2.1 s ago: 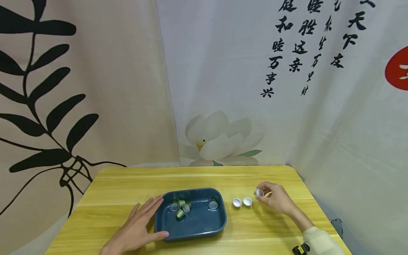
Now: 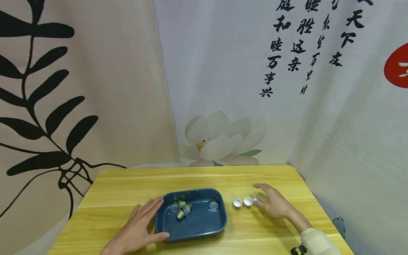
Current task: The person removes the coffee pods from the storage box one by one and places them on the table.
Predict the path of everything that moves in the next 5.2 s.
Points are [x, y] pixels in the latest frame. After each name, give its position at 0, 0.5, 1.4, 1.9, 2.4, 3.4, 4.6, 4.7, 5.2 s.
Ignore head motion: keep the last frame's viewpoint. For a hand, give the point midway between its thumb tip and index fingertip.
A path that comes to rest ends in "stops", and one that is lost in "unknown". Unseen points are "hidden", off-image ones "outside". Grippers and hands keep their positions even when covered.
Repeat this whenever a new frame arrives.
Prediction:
green coffee pod with white top: [213, 205] [213, 205] [213, 205] [213, 205] [214, 207] [214, 208] [217, 195] [217, 193] [227, 189]
right hand: [249, 193] [236, 191] [211, 201] [208, 205] [207, 207] [207, 209] [211, 192] [212, 191] [220, 188]

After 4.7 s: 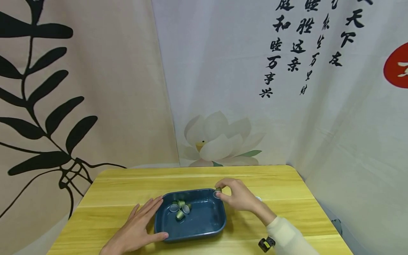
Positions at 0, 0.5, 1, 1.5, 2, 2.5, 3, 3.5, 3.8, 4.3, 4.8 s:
green coffee pod with white top: [217, 193] [226, 189] [233, 190] [238, 188] [243, 187] [248, 187] [262, 189] [269, 193] [266, 195] stops
right hand: [211, 191] [219, 189] [226, 188] [231, 187] [235, 185] [241, 187] [254, 189] [261, 193] [259, 196] stops

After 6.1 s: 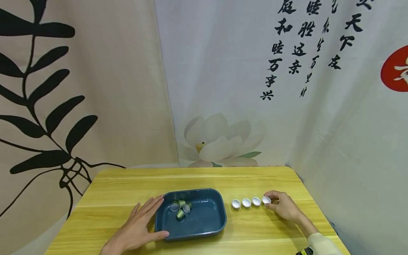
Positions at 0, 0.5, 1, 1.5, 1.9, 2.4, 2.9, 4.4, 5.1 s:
right hand: [259, 201] [259, 200] [259, 198] [259, 192] [248, 186] [227, 188] [206, 187] [182, 201] [181, 204]

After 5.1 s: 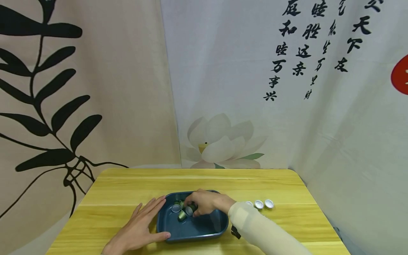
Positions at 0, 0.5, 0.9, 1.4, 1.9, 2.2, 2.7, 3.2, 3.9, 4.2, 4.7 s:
green coffee pod with white top: [189, 210] [191, 213] [193, 214] [188, 205] [192, 200] [200, 201] [222, 196] [240, 202] [241, 214] stops
right hand: [185, 211] [184, 214] [186, 217] [182, 207] [186, 202] [194, 202] [216, 198] [233, 203] [235, 216] stops

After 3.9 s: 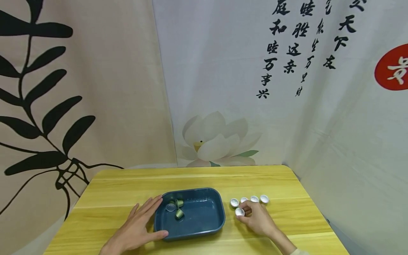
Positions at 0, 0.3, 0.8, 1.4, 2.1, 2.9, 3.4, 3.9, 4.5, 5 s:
right hand: [233, 214] [233, 216] [233, 215] [233, 218] [228, 204] [197, 203] [183, 205] [176, 211] [174, 215] [175, 216]

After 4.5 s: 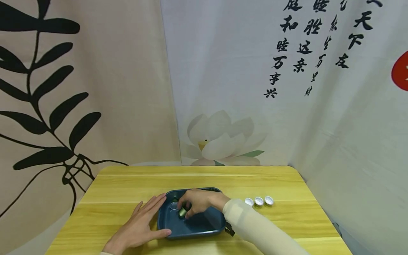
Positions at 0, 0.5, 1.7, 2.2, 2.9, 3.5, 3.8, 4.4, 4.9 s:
green coffee pod with white top: [182, 212] [183, 214] [185, 207] [189, 203] [196, 203] [210, 201] [228, 200] [251, 203] [256, 209]
right hand: [177, 213] [179, 215] [180, 209] [183, 206] [188, 204] [203, 202] [221, 201] [244, 203] [249, 209]

